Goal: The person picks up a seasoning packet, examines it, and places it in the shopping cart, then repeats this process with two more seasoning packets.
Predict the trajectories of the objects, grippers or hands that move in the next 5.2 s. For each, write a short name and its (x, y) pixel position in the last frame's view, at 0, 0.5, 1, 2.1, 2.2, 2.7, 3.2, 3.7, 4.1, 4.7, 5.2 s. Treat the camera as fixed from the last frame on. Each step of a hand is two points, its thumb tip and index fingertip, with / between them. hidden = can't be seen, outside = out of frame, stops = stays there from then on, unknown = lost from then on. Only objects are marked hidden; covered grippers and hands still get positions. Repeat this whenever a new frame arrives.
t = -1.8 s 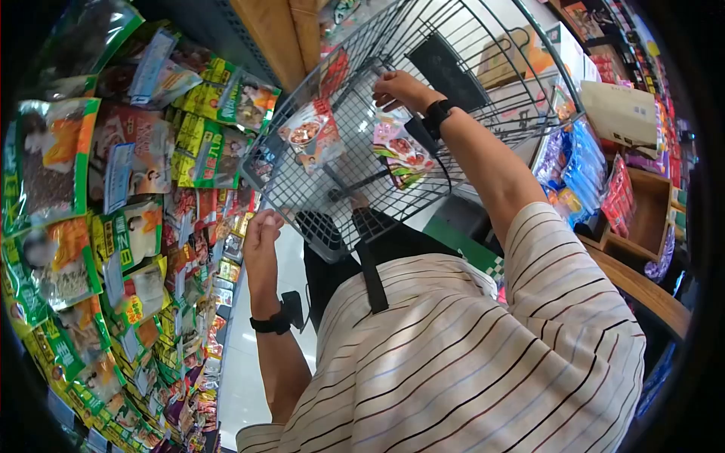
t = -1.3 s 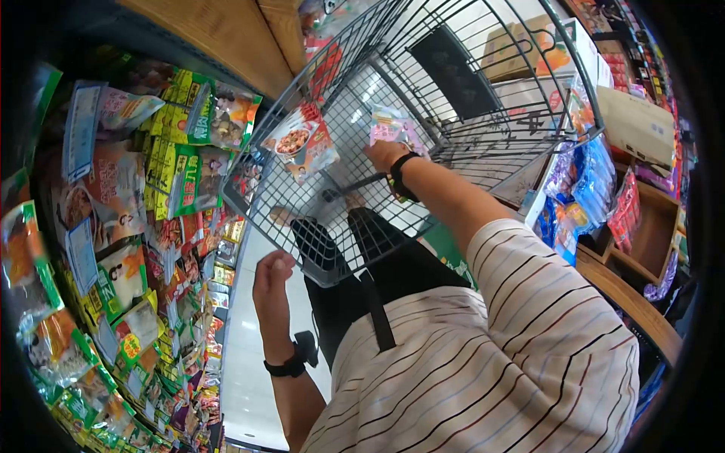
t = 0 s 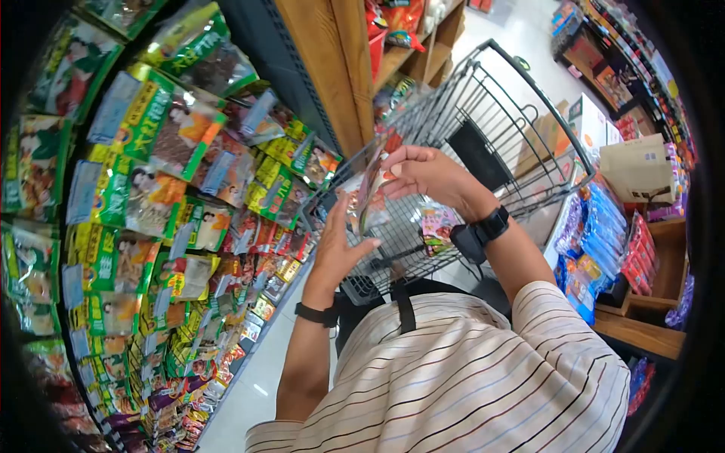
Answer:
pink seasoning packet: (370, 187) (337, 224) (334, 220) (332, 211) (332, 210) (334, 207) (335, 205) (331, 209) (284, 260) (284, 262) (321, 232)
left hand: (373, 236)/(347, 196) (312, 225)/(329, 233) (303, 229)/(311, 214) (302, 227)/(310, 215) (302, 228)/(311, 218) (304, 228)/(310, 221) (305, 227)/(311, 221) (302, 228)/(307, 221) (283, 245)/(321, 221) (293, 239)/(327, 241) (295, 231)/(302, 230)
right hand: (396, 168)/(386, 167) (377, 183)/(367, 181) (365, 196)/(350, 195) (366, 191)/(352, 192) (366, 191)/(351, 192) (368, 188)/(353, 189) (370, 188)/(355, 186) (362, 200)/(349, 196) (336, 278)/(317, 281) (346, 227)/(337, 237) (347, 206)/(331, 217)

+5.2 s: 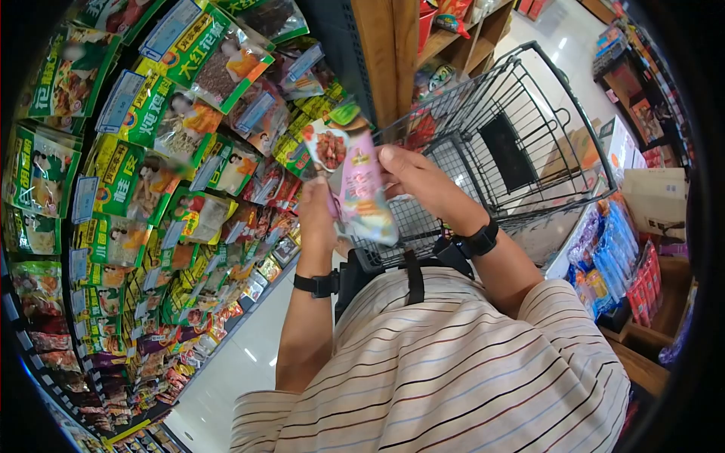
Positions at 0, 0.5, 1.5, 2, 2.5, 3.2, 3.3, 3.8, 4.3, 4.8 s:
pink seasoning packet: (351, 176) (358, 170) (316, 104) (311, 94) (312, 91) (307, 75) stops
pink seasoning packet: (456, 195) (456, 195) (456, 195) (456, 195) (456, 195) (456, 195) (456, 195) (455, 218) (450, 202) (424, 146)
left hand: (323, 178)/(330, 179) (324, 183)/(328, 177) (301, 110)/(305, 107) (292, 96)/(300, 97) (285, 91)/(292, 100) (312, 140)/(308, 138) (318, 157)/(316, 154) (358, 190)/(358, 189) (361, 190)/(362, 190) (401, 178)/(402, 177)
right hand: (383, 151)/(364, 163) (394, 151)/(379, 155) (353, 109)/(349, 99) (342, 96)/(340, 87) (345, 97)/(342, 92) (465, 159)/(464, 163) (469, 177)/(468, 183) (466, 222)/(464, 228) (461, 211)/(462, 217) (436, 161)/(432, 160)

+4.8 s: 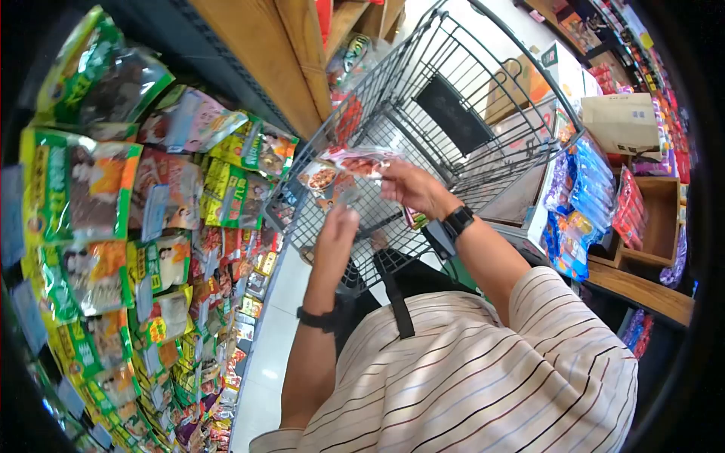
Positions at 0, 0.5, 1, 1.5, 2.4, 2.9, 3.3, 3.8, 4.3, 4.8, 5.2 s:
pink seasoning packet: (365, 162) (269, 262) (291, 352) (299, 289) (260, 297) (276, 287) (310, 242) (254, 208) (213, 151) (211, 145) (213, 135)
left hand: (350, 214)/(350, 205) (265, 250)/(274, 241) (232, 308)/(240, 287) (273, 293)/(266, 266) (276, 292)/(290, 264) (251, 282)/(253, 256) (286, 263)/(275, 227) (232, 212)/(242, 198) (190, 164)/(200, 156) (179, 159)/(189, 151) (193, 161)/(190, 160)
right hand: (382, 169)/(377, 167) (341, 254)/(331, 250) (297, 262)/(294, 260) (318, 211)/(302, 214) (307, 303)/(290, 273) (330, 244)/(329, 240) (327, 236)/(325, 225) (306, 204)/(299, 180) (309, 195)/(301, 187) (341, 191)/(333, 183) (367, 161)/(366, 158)

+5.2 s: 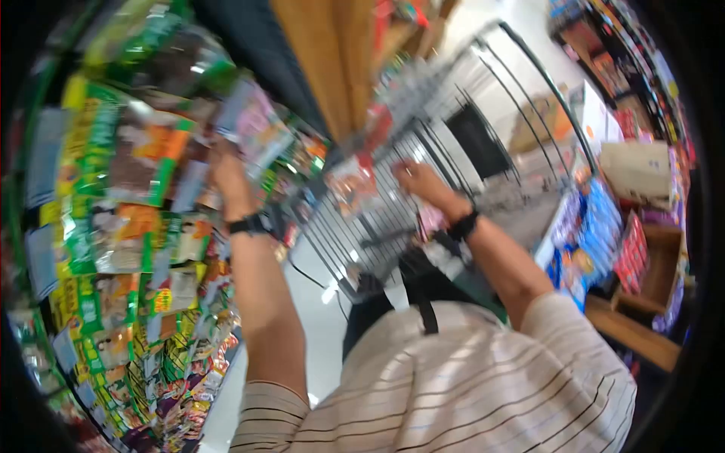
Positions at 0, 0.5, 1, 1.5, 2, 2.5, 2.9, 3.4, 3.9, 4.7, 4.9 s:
pink seasoning packet: (254, 125) (247, 112) stops
pink seasoning packet: (431, 220) (431, 220) (433, 213) (427, 199) (396, 210) (294, 248) (271, 308) (290, 279) (255, 266) (306, 224) (288, 203)
left hand: (230, 146)/(227, 144) (310, 220)/(302, 216) (353, 227)/(345, 222) (365, 232)/(365, 229) (399, 246)/(382, 221) (274, 262)/(291, 245) (212, 292)/(229, 276) (238, 291)/(246, 258) (299, 292)/(287, 241) (283, 254)/(271, 212) (288, 234)/(302, 214)
right hand: (395, 174)/(394, 171) (441, 184)/(445, 187) (445, 212)/(449, 217) (439, 189)/(437, 193) (424, 206)/(411, 198) (337, 304)/(325, 304) (333, 291)/(319, 253) (342, 260)/(321, 245) (303, 298)/(283, 276) (326, 245)/(330, 236) (308, 265)/(297, 249)

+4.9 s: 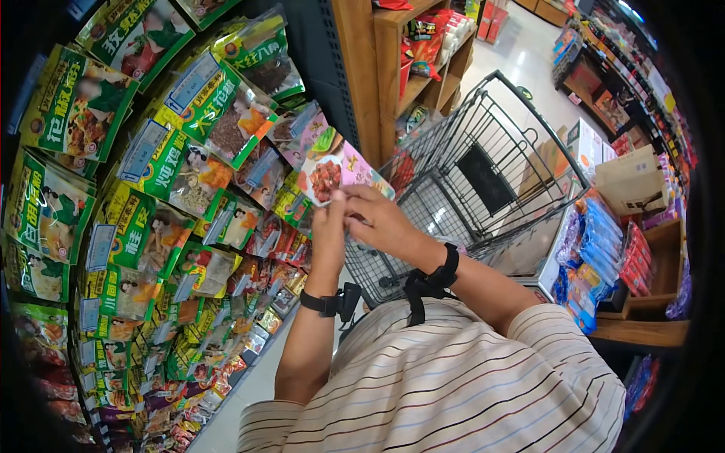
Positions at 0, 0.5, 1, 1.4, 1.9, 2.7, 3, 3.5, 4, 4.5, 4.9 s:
pink seasoning packet: (342, 172) (324, 171) (317, 144) (312, 144) (304, 132) stops
red seasoning packet: (379, 219) (379, 219) (379, 219) (379, 219) (379, 219) (379, 219) (378, 217) (379, 214) (384, 197) (368, 208) (358, 213)
left hand: (339, 195)/(347, 191) (302, 163)/(311, 164) (294, 142)/(304, 152) (283, 136)/(295, 151) (294, 137)/(286, 140) (369, 236)/(367, 236) (369, 237)/(367, 240) (369, 240)/(369, 242) (380, 243)/(369, 235) (349, 217)/(355, 213) (332, 219)/(337, 209)
right hand: (351, 219)/(344, 207) (371, 192)/(363, 187) (388, 188)/(380, 188) (387, 195)/(381, 194) (433, 172)/(428, 175) (401, 204)/(399, 203) (396, 211)/(392, 211) (392, 211)/(395, 213) (395, 213)/(399, 216) (407, 187)/(401, 185) (386, 203)/(385, 208)

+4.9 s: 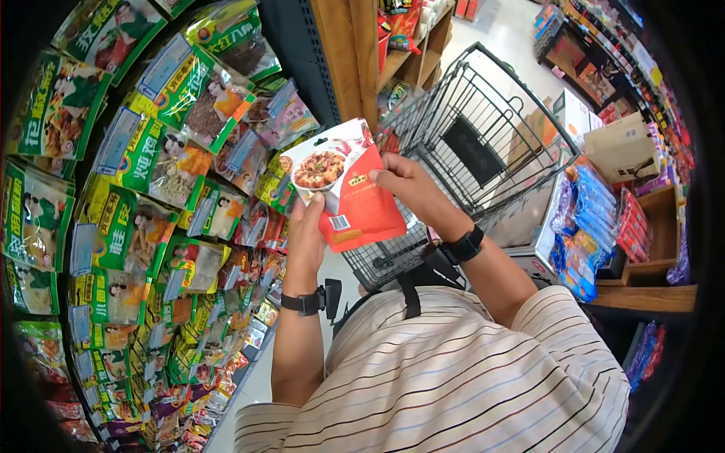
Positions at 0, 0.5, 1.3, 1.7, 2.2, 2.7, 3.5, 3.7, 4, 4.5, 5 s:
red seasoning packet: (344, 186) (303, 184) (282, 191) (261, 174) (256, 173) (255, 167) (247, 149) stops
red seasoning packet: hidden (361, 195) (361, 195) (361, 195) (361, 195) (361, 195) (361, 195) (361, 195) (365, 189) (366, 190) (363, 179)
left hand: (318, 194)/(322, 185) (309, 207)/(315, 194) (265, 199)/(274, 192) (244, 183)/(249, 177) (234, 176)/(244, 174) (231, 168)/(234, 165) (296, 201)/(284, 200) (321, 222)/(314, 222) (334, 226)/(328, 227) (340, 226)/(338, 227) (340, 235)/(338, 234)
right hand: (373, 172)/(372, 179) (327, 228)/(323, 213) (316, 174)/(312, 171) (323, 179)/(318, 176) (336, 187)/(332, 185) (350, 190)/(345, 190) (388, 185)/(388, 185) (386, 180)/(387, 177) (379, 181)/(380, 176) (380, 184)/(380, 182) (373, 196)/(372, 197)

